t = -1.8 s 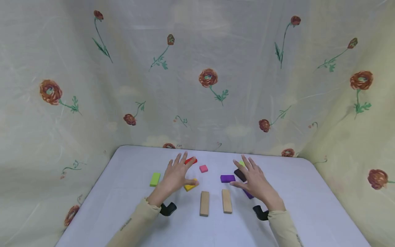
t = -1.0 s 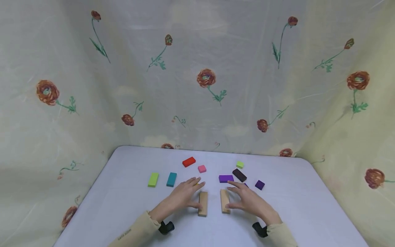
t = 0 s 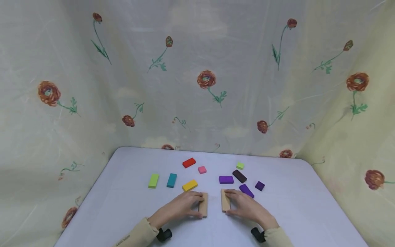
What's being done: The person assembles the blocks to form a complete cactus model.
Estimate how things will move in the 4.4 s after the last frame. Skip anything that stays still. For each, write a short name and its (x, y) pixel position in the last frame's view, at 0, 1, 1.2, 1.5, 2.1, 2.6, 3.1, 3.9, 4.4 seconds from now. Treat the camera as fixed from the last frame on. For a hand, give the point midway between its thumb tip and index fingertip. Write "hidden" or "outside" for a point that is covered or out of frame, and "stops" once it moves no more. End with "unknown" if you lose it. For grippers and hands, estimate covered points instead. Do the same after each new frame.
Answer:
plain wooden block: (203, 204) (207, 204) (208, 205) (211, 209) (214, 218) stops
left hand: (208, 203) (212, 203) (213, 204) (215, 209) (218, 216) (218, 218) stops

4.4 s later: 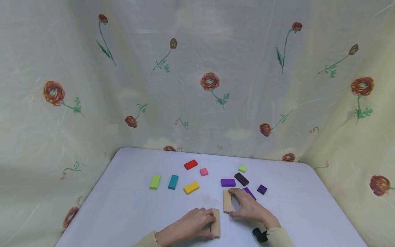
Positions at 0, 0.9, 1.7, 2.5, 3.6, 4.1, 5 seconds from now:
plain wooden block: (227, 201) (220, 193) (215, 195) stops
right hand: (230, 196) (223, 188) (218, 190) stops

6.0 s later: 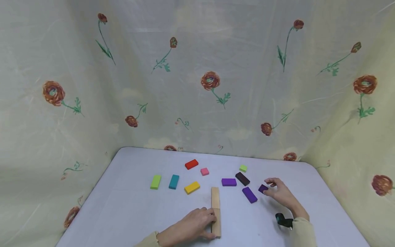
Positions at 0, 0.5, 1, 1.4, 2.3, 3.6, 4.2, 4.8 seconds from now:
small dark purple square block: (263, 189) (263, 189) (263, 188) (263, 188) (257, 180) (222, 182) (218, 179) (215, 182)
right hand: (264, 183) (265, 185) (265, 186) (266, 186) (259, 178) (226, 179) (221, 176) (218, 177)

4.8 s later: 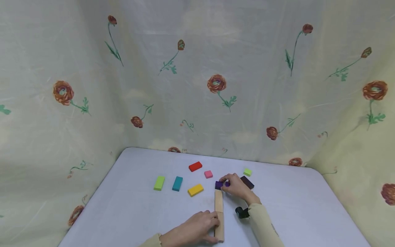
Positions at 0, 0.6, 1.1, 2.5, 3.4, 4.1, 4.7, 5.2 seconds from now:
right hand: (222, 180) (222, 181) (222, 182) (247, 180) (255, 191) (254, 194) (254, 194) (249, 193)

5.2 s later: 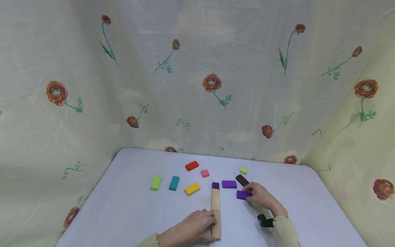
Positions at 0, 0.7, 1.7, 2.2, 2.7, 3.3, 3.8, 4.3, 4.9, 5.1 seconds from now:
purple rectangular block: (244, 196) (233, 196) (226, 197) stops
right hand: (246, 191) (235, 192) (228, 192) (230, 188) (238, 182) (236, 179) (231, 180) (231, 181) (234, 180) (235, 180)

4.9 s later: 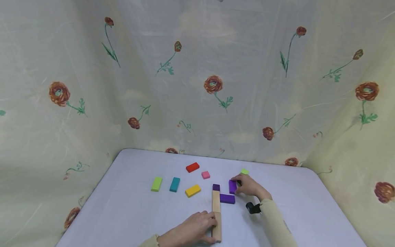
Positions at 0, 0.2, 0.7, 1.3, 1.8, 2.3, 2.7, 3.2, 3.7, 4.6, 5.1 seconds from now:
right hand: (235, 182) (235, 182) (236, 183) (236, 185) (236, 185) (236, 184) (243, 176) stops

